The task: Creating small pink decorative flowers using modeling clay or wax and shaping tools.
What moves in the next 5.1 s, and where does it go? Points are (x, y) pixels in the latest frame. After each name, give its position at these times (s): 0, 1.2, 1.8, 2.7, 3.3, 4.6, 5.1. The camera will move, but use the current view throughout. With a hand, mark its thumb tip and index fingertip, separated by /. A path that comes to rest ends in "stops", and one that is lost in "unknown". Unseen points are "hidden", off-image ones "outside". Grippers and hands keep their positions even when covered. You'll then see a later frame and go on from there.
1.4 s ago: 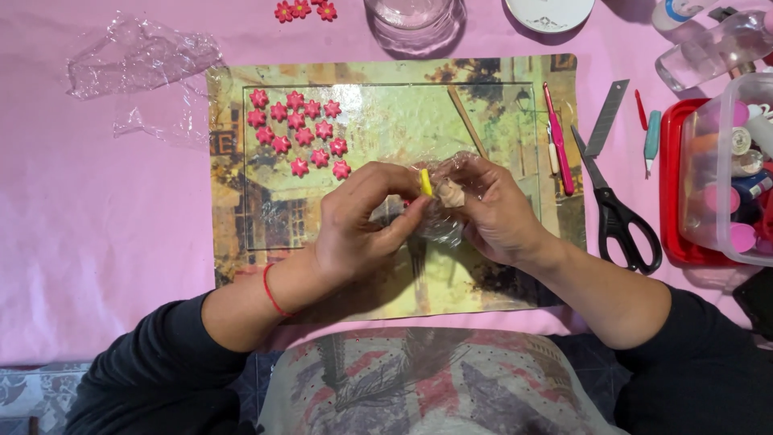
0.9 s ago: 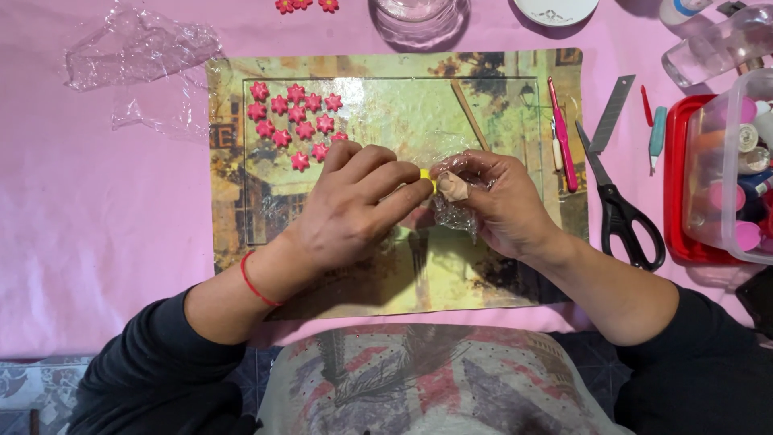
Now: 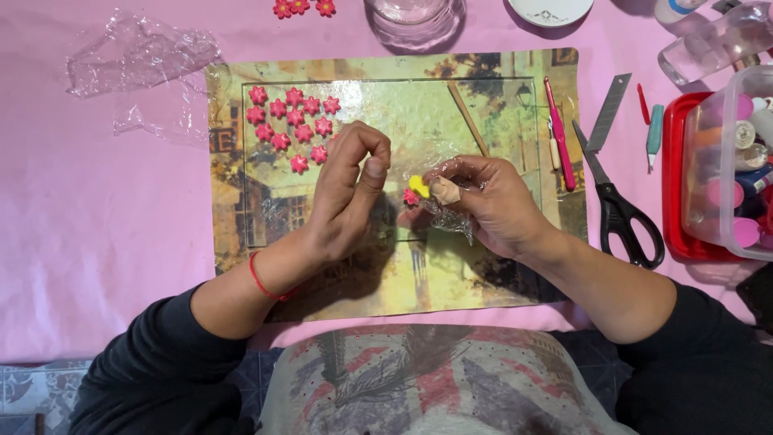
yellow clay lump in clear plastic wrap: (423, 188) (443, 171) (415, 190) (493, 89) (558, 6) (558, 6) hidden
left hand: (379, 158)/(390, 171) (425, 191)/(428, 195) (412, 173)/(415, 173) (411, 172)/(413, 170) (418, 168)/(409, 154) (423, 193)/(417, 173) (421, 202)/(420, 190)
right hand: (425, 187)/(426, 182) (455, 180)/(449, 164) (421, 213)/(418, 174) unknown

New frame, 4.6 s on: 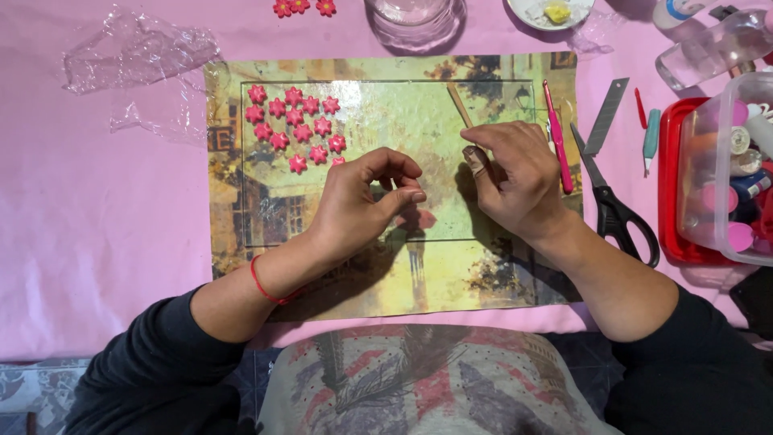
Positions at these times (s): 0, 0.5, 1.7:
left hand: (424, 195)/(418, 175) (422, 203)/(421, 192) (406, 226)/(406, 218)

